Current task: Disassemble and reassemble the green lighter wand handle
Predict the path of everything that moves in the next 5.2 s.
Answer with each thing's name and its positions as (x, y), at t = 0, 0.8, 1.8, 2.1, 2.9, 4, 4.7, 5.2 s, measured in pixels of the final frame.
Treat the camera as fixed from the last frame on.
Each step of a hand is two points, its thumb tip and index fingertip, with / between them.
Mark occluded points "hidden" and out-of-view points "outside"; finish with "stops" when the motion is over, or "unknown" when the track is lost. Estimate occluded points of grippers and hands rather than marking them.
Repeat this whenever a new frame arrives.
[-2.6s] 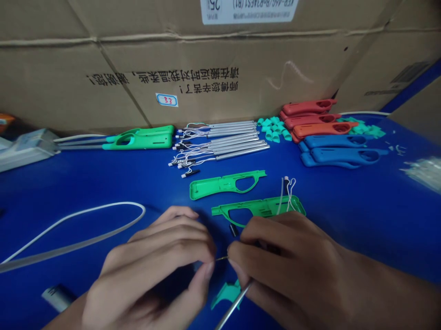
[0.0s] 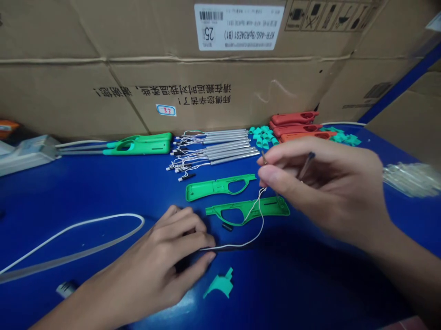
metal lighter wand tube: (265, 161) (247, 236) (246, 226) (241, 238) (236, 233) (237, 237) (233, 239) (233, 233)
white igniter wire: (256, 237) (226, 246) (227, 228) (220, 230) (219, 235) (269, 194) stops
small screwdriver: (305, 167) (235, 245) (231, 230) (224, 247) (222, 241) (222, 244) (223, 243) (222, 261)
left hand: (209, 250)/(218, 255) (207, 246)/(210, 256) (213, 231)/(206, 225) (214, 233)/(207, 226) (219, 249)/(221, 234) (223, 248)/(221, 237) (221, 246)/(218, 230) (220, 245)/(222, 231)
right hand: (259, 169)/(253, 178) (241, 240)/(231, 250) (241, 228)/(240, 238) (229, 244)/(232, 252) (224, 240)/(228, 243) (233, 239)/(220, 244) (230, 238)/(224, 249) (230, 239)/(232, 251)

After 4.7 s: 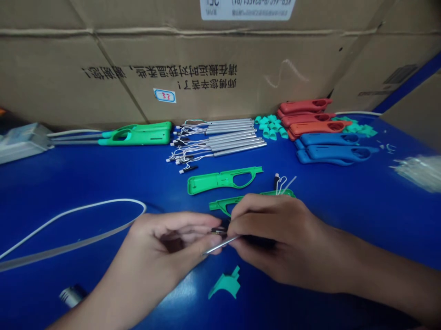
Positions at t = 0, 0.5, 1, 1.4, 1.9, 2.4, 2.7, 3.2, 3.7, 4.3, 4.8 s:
small screwdriver: (229, 241) (230, 260) stops
left hand: (228, 244)/(224, 227) (228, 245)/(229, 228) (223, 241)/(230, 227) (222, 242)/(229, 228) (222, 243)/(229, 229) (225, 244)/(228, 233) (223, 243)/(228, 232) (228, 243)/(218, 239) (226, 237)/(219, 236) (221, 238)/(224, 231) (224, 242)/(222, 235)
right hand: (237, 236)/(231, 247) (238, 237)/(240, 249) (240, 236)/(231, 242) (237, 238)/(232, 246) (240, 237)/(233, 245) (239, 238)/(240, 252) (238, 237)/(240, 253) (236, 237)/(233, 245) (237, 239)/(225, 249) (237, 237)/(237, 248) (237, 238)/(241, 251)

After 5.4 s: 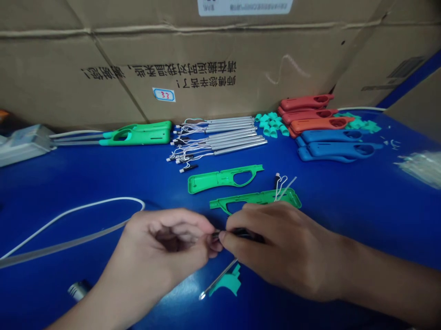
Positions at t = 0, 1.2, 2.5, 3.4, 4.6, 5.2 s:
metal lighter wand tube: (238, 235) (219, 198) (210, 188) (206, 182) (197, 190) (192, 191)
white igniter wire: (278, 189) (233, 202) (228, 201) (226, 196) (215, 205) (210, 209)
small screwdriver: (229, 267) (278, 190) (276, 187) (277, 191) (270, 192) (262, 198)
left hand: (217, 242)/(220, 237) (193, 207)/(183, 201) (170, 194)/(163, 185) (162, 190)/(156, 181) (182, 191)/(176, 184) (182, 189)/(179, 184)
right hand: (239, 240)/(232, 249) (253, 195)/(245, 200) (270, 184)/(257, 188) (258, 183)/(249, 182) (239, 197)/(240, 203) (239, 217)/(223, 187)

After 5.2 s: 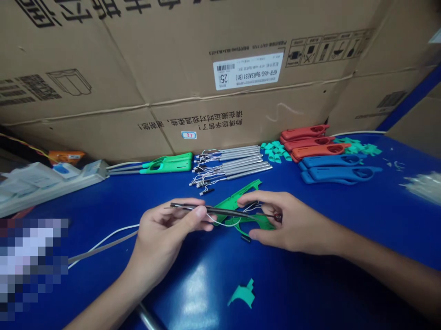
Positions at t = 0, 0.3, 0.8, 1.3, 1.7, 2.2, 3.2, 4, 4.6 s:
metal lighter wand tube: (214, 210) (215, 210) (211, 206) (211, 208) (211, 209) (211, 209) (210, 209) (220, 220) (224, 222)
white igniter wire: (227, 225) (230, 226) (229, 211) (227, 212) (227, 213) (227, 215) (226, 215) (235, 227) (239, 227)
small screwdriver: (270, 216) (269, 222) (272, 216) (272, 216) (271, 218) (270, 220) (267, 228) (278, 235) (280, 227)
left hand: (209, 208)/(206, 204) (209, 208)/(207, 203) (207, 205)/(203, 201) (208, 206)/(204, 203) (205, 207)/(203, 204) (200, 201)/(206, 203) (200, 198)/(208, 206) (211, 213)/(214, 212) (212, 220)/(214, 214)
right hand: (251, 233)/(237, 207) (252, 226)/(236, 209) (250, 216)/(243, 204) (249, 213)/(248, 214) (249, 213)/(245, 217) (250, 215)/(245, 219) (254, 219)/(246, 225) (254, 233)/(258, 243) (263, 234)/(263, 243)

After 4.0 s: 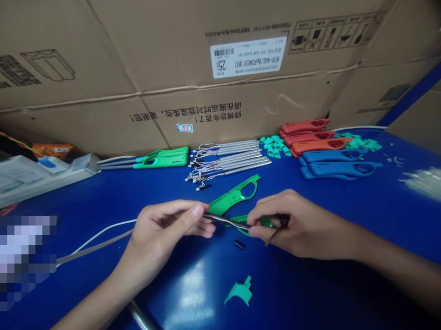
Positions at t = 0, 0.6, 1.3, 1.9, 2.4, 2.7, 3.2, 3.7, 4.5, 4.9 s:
metal lighter wand tube: (217, 217) (221, 219) (225, 215) (224, 219) (225, 224) (228, 230) (230, 238) (250, 251) (255, 255) (256, 255)
white igniter wire: (232, 224) (237, 224) (240, 220) (238, 224) (242, 231) (246, 237) (249, 243) (307, 218) stops
small screwdriver: (277, 232) (279, 224) (279, 222) (277, 225) (280, 228) (276, 228) (276, 231) (262, 254) (263, 258) (260, 259)
left hand: (207, 210)/(210, 209) (208, 217)/(211, 211) (211, 215)/(205, 207) (214, 218)/(206, 214) (215, 223)/(209, 219) (208, 226)/(217, 232) (212, 236)/(218, 252) (231, 250)/(234, 278) (235, 260)/(234, 285) (227, 263)/(242, 275)
right hand: (252, 230)/(256, 240) (261, 231)/(261, 240) (259, 228)/(261, 234) (263, 230)/(258, 236) (268, 238)/(264, 245) (269, 242)/(274, 251) (272, 243)/(275, 252) (248, 262)/(248, 271) (251, 265)/(270, 271) (253, 265)/(263, 276)

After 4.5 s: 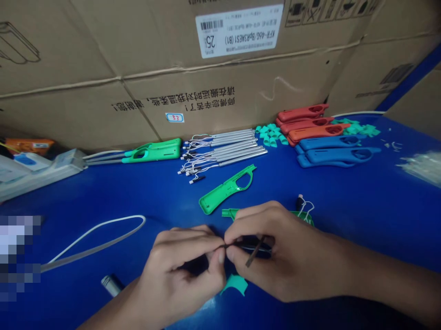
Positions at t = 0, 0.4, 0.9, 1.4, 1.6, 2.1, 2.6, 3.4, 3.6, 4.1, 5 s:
metal lighter wand tube: (248, 247) (250, 246) (252, 246) (251, 247) (251, 246) (251, 246) (252, 246) (242, 230) (240, 232) (231, 222) (231, 220)
white igniter wire: (305, 208) (305, 207) (305, 205) (304, 205) (305, 205) (305, 206) (303, 205) (263, 236) (265, 240) (258, 228) (238, 220)
small screwdriver: (256, 249) (254, 250) (253, 253) (251, 257) (250, 254) (250, 256) (248, 258) (275, 170) (275, 182) (253, 187) (253, 187)
left hand: (227, 253)/(226, 278) (219, 256)/(234, 268) (220, 250)/(231, 259) (224, 251)/(233, 259) (222, 251)/(231, 259) (221, 252)/(231, 258) (221, 250)/(231, 258) (208, 230)/(208, 246) (203, 231)/(205, 247) (195, 221)/(197, 239) (198, 222)/(199, 237)
right hand: (244, 257)/(263, 263) (246, 257)/(256, 268) (243, 256)/(261, 264) (248, 259)/(263, 266) (245, 254)/(256, 266) (243, 253)/(251, 265) (244, 254)/(258, 263) (273, 176)/(261, 175) (275, 185)/(263, 188) (260, 186)/(257, 185) (248, 219)/(241, 228)

